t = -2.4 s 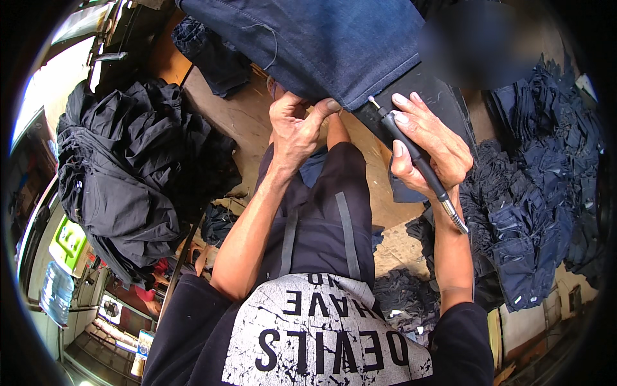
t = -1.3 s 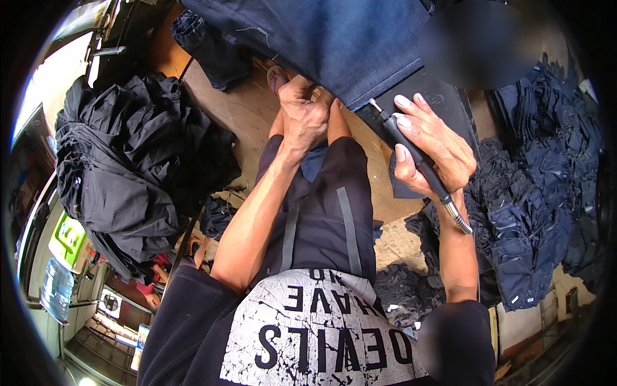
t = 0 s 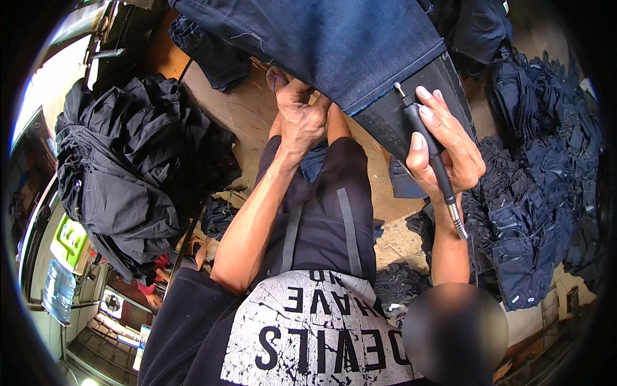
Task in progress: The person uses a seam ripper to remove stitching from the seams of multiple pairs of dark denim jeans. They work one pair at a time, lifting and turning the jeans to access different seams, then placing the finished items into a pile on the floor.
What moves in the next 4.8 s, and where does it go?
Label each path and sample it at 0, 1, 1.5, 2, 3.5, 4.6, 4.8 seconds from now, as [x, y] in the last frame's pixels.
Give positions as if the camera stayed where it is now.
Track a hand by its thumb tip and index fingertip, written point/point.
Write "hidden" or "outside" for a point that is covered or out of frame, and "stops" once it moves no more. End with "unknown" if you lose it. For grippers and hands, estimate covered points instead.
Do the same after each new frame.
black corded rotary tool: [430, 150] [448, 142] [431, 156] [423, 156] [447, 140] [437, 158] [429, 162]
left hand: [325, 90]/[333, 77] [320, 84]/[322, 73] [348, 75]/[326, 53] [345, 77]/[320, 49] [334, 85]/[300, 52] [343, 84]/[315, 53] [344, 85]/[314, 52]
right hand: [422, 130]/[424, 103] [436, 127]/[444, 102] [420, 136]/[420, 112] [410, 136]/[409, 113] [434, 117]/[442, 95] [427, 134]/[429, 108] [418, 137]/[417, 114]

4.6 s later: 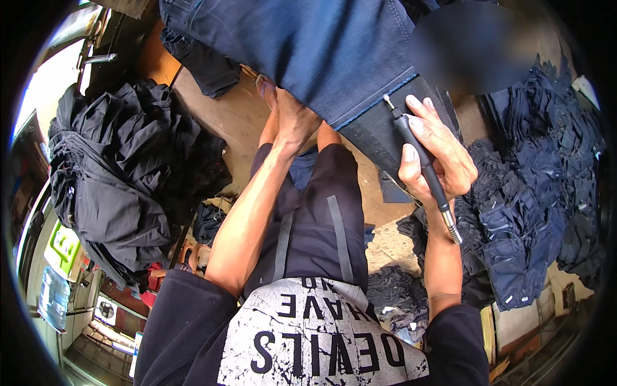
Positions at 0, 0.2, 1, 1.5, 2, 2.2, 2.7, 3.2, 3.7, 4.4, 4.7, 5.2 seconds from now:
black corded rotary tool: [422, 160] [415, 164] [461, 139] [436, 91] [435, 94] [458, 191] [393, 244] [354, 239] [328, 242] [409, 175] [416, 169] [412, 224]
dark blue denim shorts: [304, 48] [301, 49] [296, 30] [323, 14] outside [353, 38] [367, 144] [241, 62] [245, 26] stops
left hand: [331, 88]/[303, 57] [332, 88]/[302, 56] [325, 81]/[305, 57] outside outside [424, 52]/[422, 40] [371, 157]/[360, 142] [189, 95]/[186, 88] [191, 97]/[179, 74] [259, 166]/[257, 146] [272, 167]/[270, 147] [414, 179]/[434, 169]
right hand: [413, 136]/[414, 111] [403, 140]/[402, 118] [460, 114]/[465, 89] [415, 52]/[441, 45] [438, 94]/[456, 81] [465, 187]/[471, 183] [409, 224]/[413, 223] [356, 210]/[364, 208] [328, 215]/[336, 215] [418, 155]/[429, 166] [422, 155]/[432, 163] [433, 211]/[427, 201]

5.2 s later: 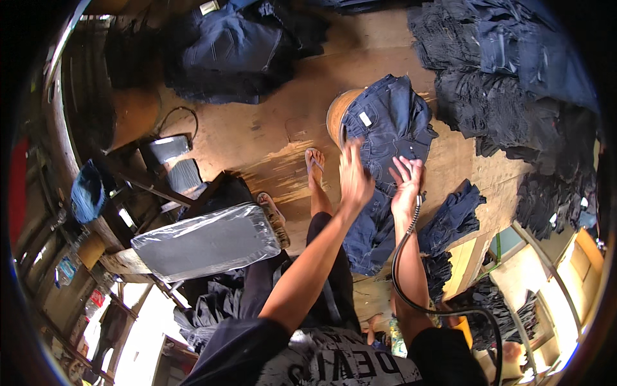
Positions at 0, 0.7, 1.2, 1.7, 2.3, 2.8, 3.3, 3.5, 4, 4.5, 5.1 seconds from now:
black corded rotary tool: [419, 195] [425, 195] [322, 238] [341, 225] [198, 290] [193, 229] [198, 232] [191, 227] [180, 276] stops
dark blue denim shorts: [388, 140] [388, 162] [276, 151] [325, 162] [191, 235] [192, 229] [187, 235] [188, 230] [181, 233] stops
left hand: [363, 173]/[360, 145] [404, 170]/[399, 152] [279, 235]/[298, 182] [272, 156]/[304, 144] [148, 241]/[126, 230] [172, 253]/[151, 245] [174, 259]/[150, 254] [180, 254]/[155, 242] [173, 262]/[145, 249] stops
right hand: [420, 161]/[410, 159] [406, 185]/[422, 173] [286, 231]/[317, 210] [323, 215]/[338, 207] [172, 274]/[176, 267] [164, 219]/[161, 200] [178, 228]/[173, 212] [172, 223]/[169, 206] [174, 265]/[161, 265] stops

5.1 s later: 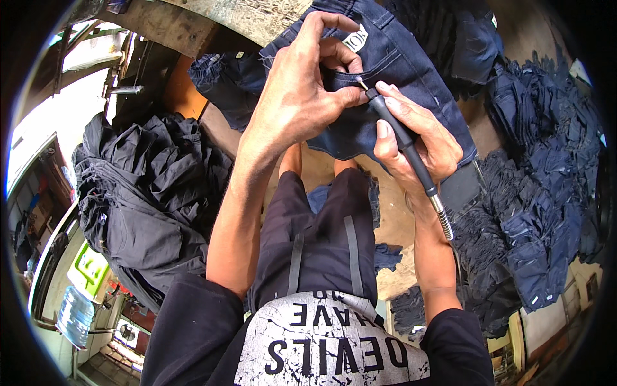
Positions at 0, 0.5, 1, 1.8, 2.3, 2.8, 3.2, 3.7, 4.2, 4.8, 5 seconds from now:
black corded rotary tool: [407, 150] [409, 150] [412, 148] [415, 148] [419, 143] [424, 137] [427, 136] [427, 137] [418, 143] [452, 181] [452, 170]
dark blue denim shorts: [381, 82] [382, 83] [385, 83] [388, 83] [388, 83] [383, 87] [380, 87] [378, 88] [381, 87] [384, 105] [382, 97]
left hand: [353, 97]/[353, 30] [358, 96]/[355, 30] [363, 96]/[353, 28] [362, 98]/[350, 28] [361, 99]/[351, 30] [363, 99]/[352, 30] [359, 98]/[358, 33] [358, 97]/[360, 32] [366, 96]/[355, 26] [354, 106]/[295, 17] [341, 61]/outside
right hand: [380, 119]/[388, 98] [385, 120]/[393, 99] [389, 119]/[398, 99] [395, 117]/[406, 97] [399, 116]/[412, 95] [405, 110]/[418, 92] [407, 106]/[422, 89] [406, 104]/[422, 88] [397, 113]/[408, 94] [435, 149]/[458, 146] [442, 137]/[463, 133]

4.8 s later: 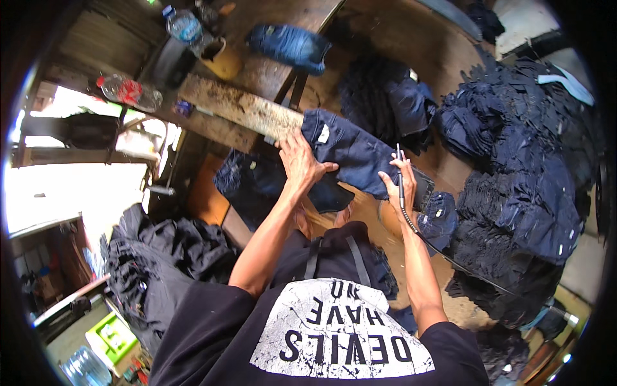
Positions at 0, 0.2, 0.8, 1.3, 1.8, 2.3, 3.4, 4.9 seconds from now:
black corded rotary tool: [401, 183] [402, 180] [398, 164] [401, 150] [413, 179] [398, 202] [400, 197] [403, 190]
dark blue denim shorts: [347, 159] [345, 156] [318, 147] [325, 155] [330, 161] [335, 168] [333, 170] [328, 165]
left hand: [334, 166]/[296, 128] [321, 145]/[295, 114] [368, 128]/[359, 122] [351, 185]/[340, 183] [358, 194]/[354, 191] [357, 192]/[354, 191] [357, 192]/[353, 187] [350, 194]/[351, 190]
right hand: [383, 172]/[394, 163] [386, 165]/[396, 156] [374, 150]/[384, 142] [374, 139]/[378, 136] [392, 161]/[389, 154] [386, 195]/[382, 188] [389, 191]/[385, 182] [393, 182]/[391, 172]

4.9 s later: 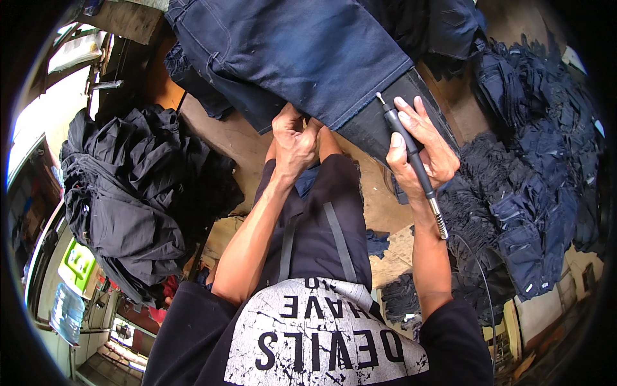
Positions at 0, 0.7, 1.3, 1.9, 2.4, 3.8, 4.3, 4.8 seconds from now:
black corded rotary tool: [411, 156] [432, 150] [413, 163] [420, 149] [425, 145] [404, 162] [397, 169] [469, 143]
dark blue denim shorts: [289, 58] [289, 55] [293, 62] [295, 59] [296, 60] [301, 60] [302, 59] [295, 37]
left hand: [316, 115]/[319, 109] [312, 112]/[319, 100] [322, 108]/[322, 98] [324, 103]/[325, 96] [323, 103]/[323, 95] [328, 99]/[327, 93] [326, 102]/[327, 94] [288, 106]/[279, 89]
right hand: [399, 130]/[402, 113] [420, 123]/[429, 105] [402, 140]/[402, 121] [411, 126]/[410, 106] [413, 120]/[416, 102] [390, 143]/[386, 126] [380, 150]/[375, 133] [476, 116]/[460, 93]

